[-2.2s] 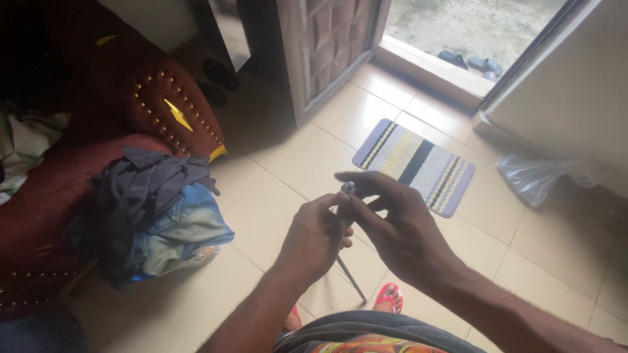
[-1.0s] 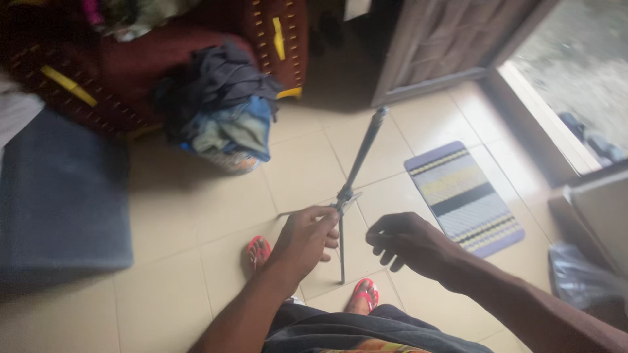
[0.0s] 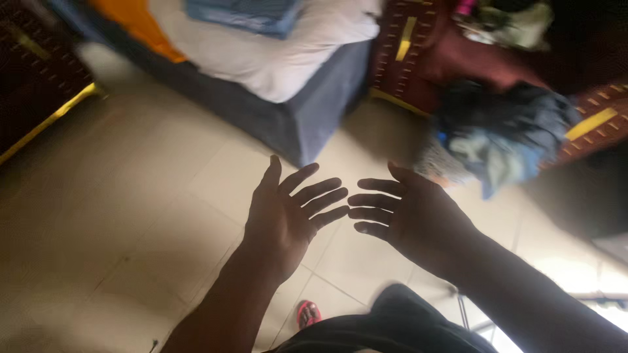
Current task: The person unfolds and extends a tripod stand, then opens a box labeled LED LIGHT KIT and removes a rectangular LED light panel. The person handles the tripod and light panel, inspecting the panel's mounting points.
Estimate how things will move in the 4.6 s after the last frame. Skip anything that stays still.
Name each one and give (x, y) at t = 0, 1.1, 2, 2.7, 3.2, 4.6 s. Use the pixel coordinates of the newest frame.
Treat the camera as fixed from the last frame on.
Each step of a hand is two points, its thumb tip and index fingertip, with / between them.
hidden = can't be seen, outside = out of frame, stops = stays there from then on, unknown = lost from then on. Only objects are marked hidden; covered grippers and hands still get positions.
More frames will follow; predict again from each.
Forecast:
blue LED light kit cardboard box: (242, 14) (242, 14) (242, 14) (240, 13) (242, 8) outside
left hand: (272, 160)/(319, 167) outside outside outside outside outside
right hand: (393, 166)/(361, 184) outside (270, 1)/(271, 8) (270, 13)/(282, 24) (259, 11)/(271, 23) outside

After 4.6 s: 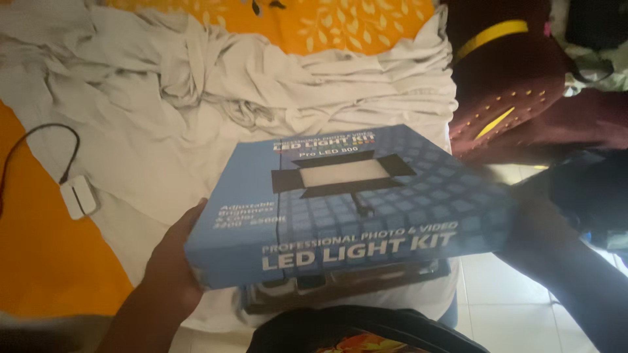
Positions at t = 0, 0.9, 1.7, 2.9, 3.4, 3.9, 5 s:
blue LED light kit cardboard box: (343, 211) (334, 154) stops
black rectangular LED light panel: hidden (373, 190) (373, 190) (335, 153) (334, 154) (330, 150) (336, 171)
left hand: (207, 214)/(223, 207) (256, 145)/(266, 152) (299, 237)/(302, 235) (318, 191)/(299, 192) (326, 203)/(306, 191) (322, 193)/(312, 191) (311, 199)/(290, 201)
right hand: (478, 216)/(470, 199) (508, 128)/(467, 132) (394, 222)/(378, 229) (388, 189)/(398, 170) (383, 187)/(401, 185) (385, 185)/(400, 188) (406, 205)/(424, 212)

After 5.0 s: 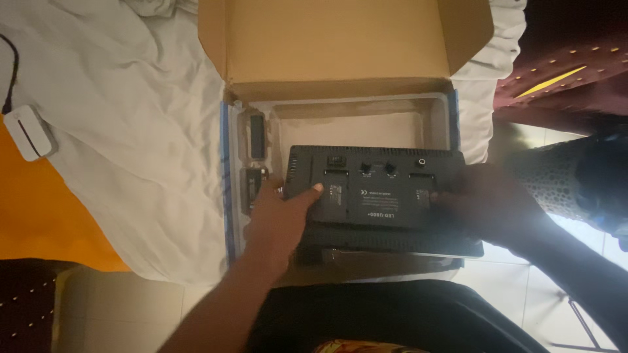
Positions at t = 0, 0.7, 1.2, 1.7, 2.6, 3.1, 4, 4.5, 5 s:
black rectangular LED light panel: (378, 199) (385, 250) (438, 347) outside outside outside outside outside outside
left hand: (320, 188)/(293, 186) (281, 226)/(297, 233) (257, 294)/(285, 264) outside/(288, 332) outside outside outside outside outside
right hand: (435, 199)/(454, 207) (468, 198)/(480, 211) (527, 285)/(535, 280) outside unknown

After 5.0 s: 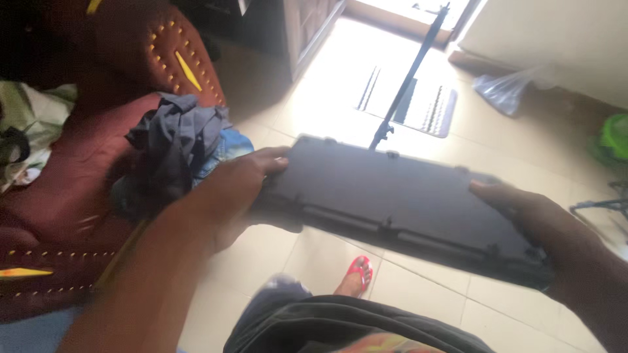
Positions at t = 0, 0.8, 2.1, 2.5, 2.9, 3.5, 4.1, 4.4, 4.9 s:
black rectangular LED light panel: (407, 208) (411, 156) (386, 117) (383, 101) (379, 110) (397, 159) (464, 156) (497, 124) (590, 71)
left hand: (279, 160)/(298, 164) (270, 28)/(294, 77) outside/(264, 1) outside/(267, 1) outside outside/(279, 10) (355, 10)/(381, 17) outside (425, 31)/(438, 41)
right hand: (489, 195)/(466, 212) (461, 237)/(452, 212) (479, 200)/(459, 192) (463, 152)/(439, 118) (454, 144)/(417, 114) (465, 176)/(442, 165) (509, 150)/(501, 154) (545, 110)/(536, 132) (581, 96)/(573, 124)

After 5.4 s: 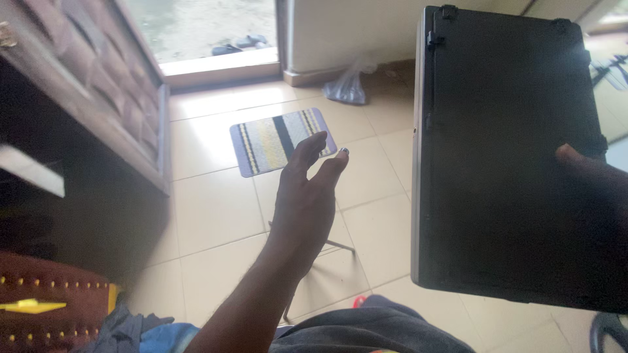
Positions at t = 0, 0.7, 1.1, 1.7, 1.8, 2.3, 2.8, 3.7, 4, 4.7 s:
black tripod light stand: (316, 221) (363, 188) (371, 192) (300, 193) (291, 193) (274, 190) (273, 187) (273, 181) (286, 172) (312, 152)
black rectangular LED light panel: (515, 157) (502, 148) (490, 145) (508, 149) (503, 159) (476, 173) (470, 171) (460, 164) (438, 156) (411, 107)
left hand: (340, 156)/(325, 138) (355, 144)/(362, 154) (357, 155)/(372, 157) (339, 142)/(358, 156) (334, 143)/(356, 154) (334, 143)/(355, 148) (337, 145)/(355, 151) (336, 146)/(351, 152) (329, 142)/(347, 148) (324, 128)/(336, 123)
right hand: (548, 176)/(547, 198) (535, 145)/(538, 174) (521, 130)/(522, 157) (512, 168)/(510, 198) (509, 172)/(509, 202) (497, 175)/(502, 203) (496, 172)/(503, 200) (478, 143)/(485, 170) (463, 135)/(468, 171) (435, 77)/(444, 108)

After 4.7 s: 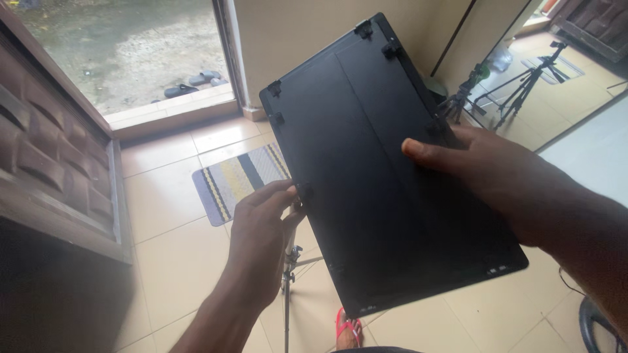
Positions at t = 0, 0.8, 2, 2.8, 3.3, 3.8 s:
black tripod light stand: (291, 255) (280, 250) (260, 253) (266, 246) (265, 246) (263, 250)
black rectangular LED light panel: (388, 172) (352, 138) (353, 139) (384, 147) (387, 158) (377, 156)
left hand: (298, 207)/(309, 196) (289, 187)/(291, 178) (279, 165)/(297, 161) (282, 166)/(293, 157) (288, 167)/(296, 158) (292, 170)/(303, 161)
right hand: (410, 144)/(420, 164) (353, 120)/(374, 122) (373, 114)/(402, 132) (411, 117)/(417, 145) (412, 126)/(411, 153) (401, 126)/(404, 150)

